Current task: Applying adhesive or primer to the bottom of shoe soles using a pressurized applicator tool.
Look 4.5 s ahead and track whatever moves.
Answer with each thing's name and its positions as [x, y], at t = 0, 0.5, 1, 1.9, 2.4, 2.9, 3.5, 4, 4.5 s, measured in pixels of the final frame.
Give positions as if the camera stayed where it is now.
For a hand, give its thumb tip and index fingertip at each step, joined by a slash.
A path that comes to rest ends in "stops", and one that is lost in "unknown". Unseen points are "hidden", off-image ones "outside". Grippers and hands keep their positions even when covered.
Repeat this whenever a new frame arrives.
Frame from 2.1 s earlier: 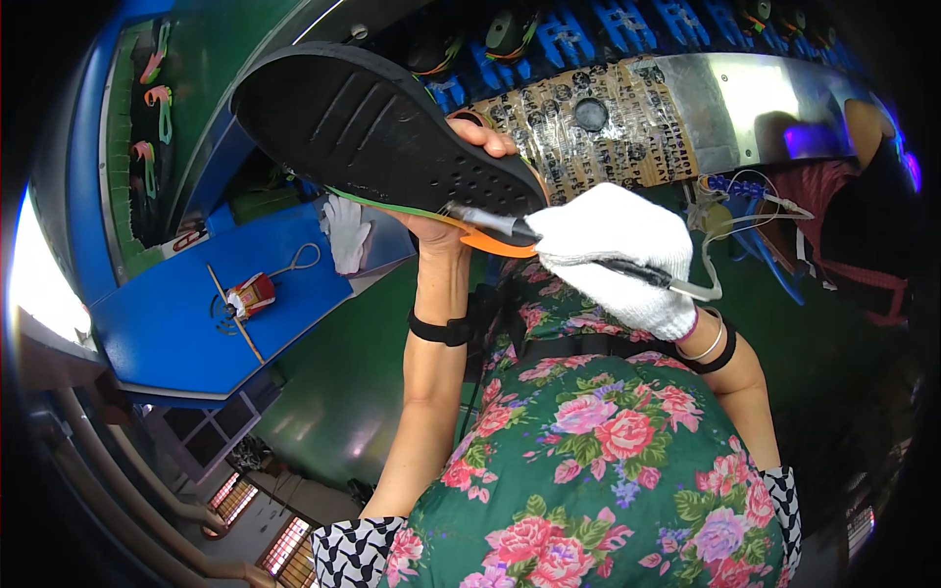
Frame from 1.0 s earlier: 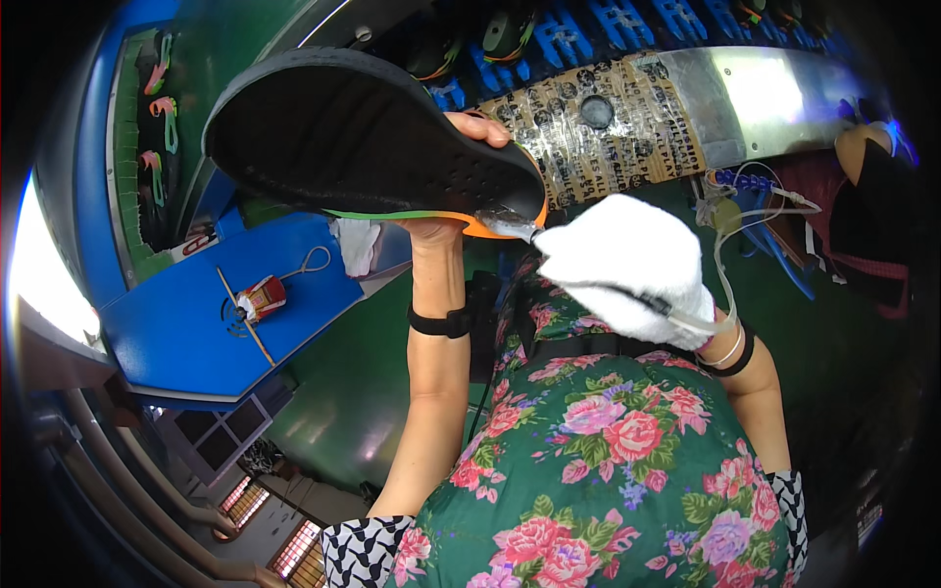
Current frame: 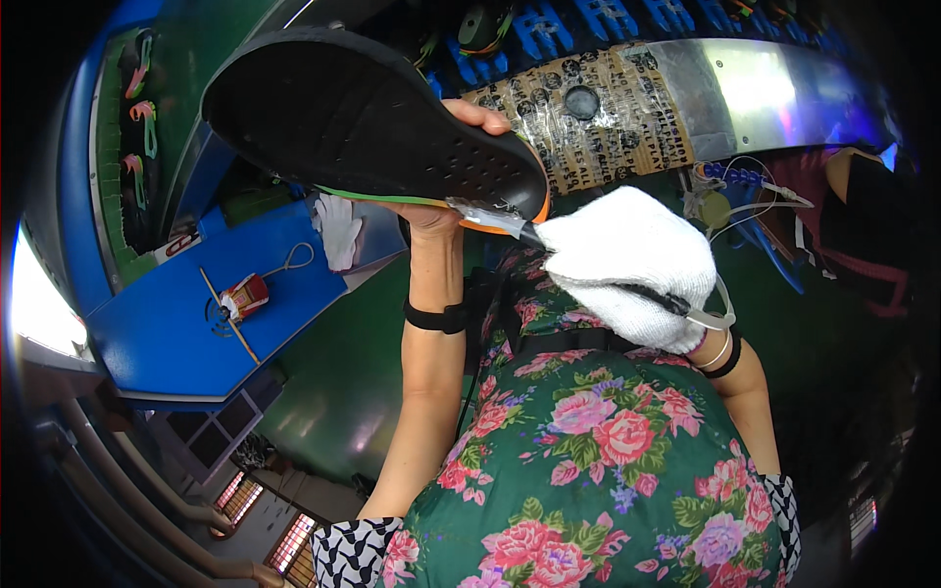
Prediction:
black shoe sole with orange and green trim: [379, 129] [370, 130] [376, 126] [392, 116] [471, 122] [543, 139] [544, 176] [532, 165] [526, 177]
glue applicator brush with hose: [573, 262] [572, 261] [558, 278] [591, 264] [603, 275] [609, 291] [585, 292] [631, 217] [628, 233]
left hand: [371, 221]/[469, 110] [384, 216]/[460, 114] [366, 218]/[467, 114] [354, 191]/[479, 116] [360, 129]/[515, 103] [428, 98]/[568, 118] [501, 115]/[546, 158] [500, 152]/[546, 151] [454, 171]/[524, 159]
right hand: [562, 281]/[556, 264] [557, 285]/[542, 265] [551, 295]/[529, 287] [574, 268]/[567, 254] [575, 289]/[564, 273] [588, 312]/[571, 306] [565, 309]/[553, 301] [614, 216]/[614, 196] [608, 232]/[605, 208]

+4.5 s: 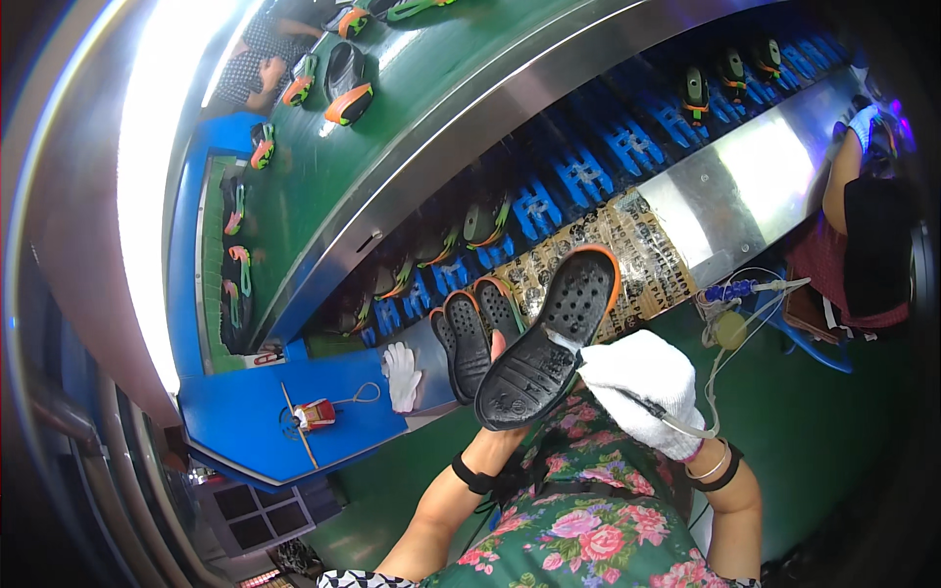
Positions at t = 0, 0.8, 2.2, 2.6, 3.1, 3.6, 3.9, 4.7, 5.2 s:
black shoe sole with orange and green trim: [551, 341] [534, 324] [477, 306] [466, 308] [459, 307] [484, 305] [512, 289] [509, 296] [530, 330]
glue applicator brush with hose: [615, 385] [557, 341] [541, 407] [550, 420] [568, 395] [572, 436] [569, 422] [555, 437] [574, 338]
left hand: [492, 339]/[548, 326] [498, 347]/[572, 321] [440, 326]/[526, 270] [430, 322]/[497, 260] [418, 322]/[485, 260] [422, 320]/[533, 278] [448, 302]/[538, 277] [453, 301]/[538, 280] [487, 328]/[546, 312]
right hand: [600, 386]/[590, 369] [545, 374]/[516, 351] [543, 412]/[516, 399] [548, 425]/[525, 411] [557, 409]/[540, 397] [558, 447]/[537, 436] [562, 439]/[538, 430] [548, 445]/[530, 436] [556, 341]/[538, 330]

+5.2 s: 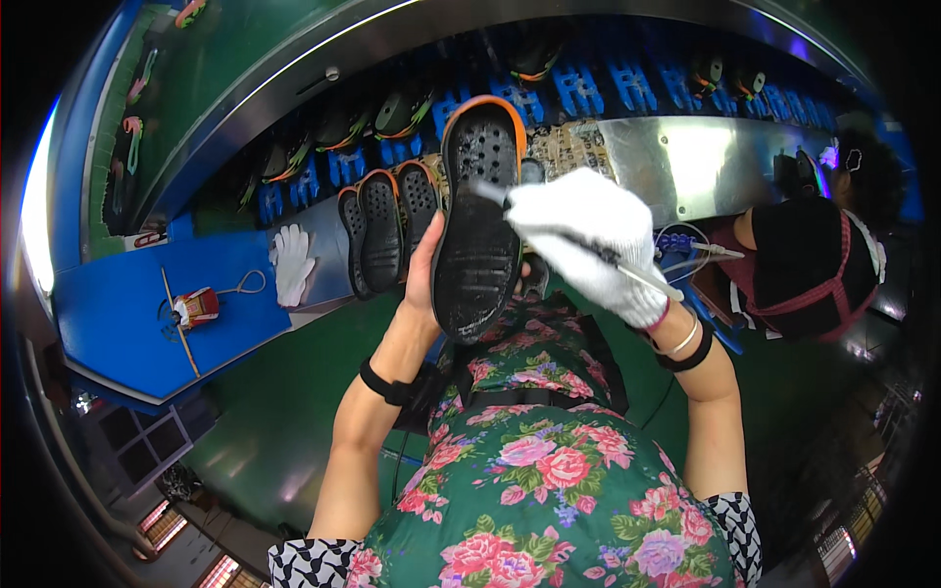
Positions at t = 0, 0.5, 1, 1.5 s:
black shoe sole with orange and green trim: [478, 220] [363, 209] [141, 176] hidden
glue applicator brush with hose: [559, 232] [521, 282] [519, 266] [542, 244]
left hand: [428, 211]/[499, 206] [306, 262]/[402, 199] [137, 192]/[170, 141] outside
right hand: [534, 232]/[524, 214] [511, 304]/[510, 293] [503, 275]/[498, 254] [538, 249]/[536, 229]

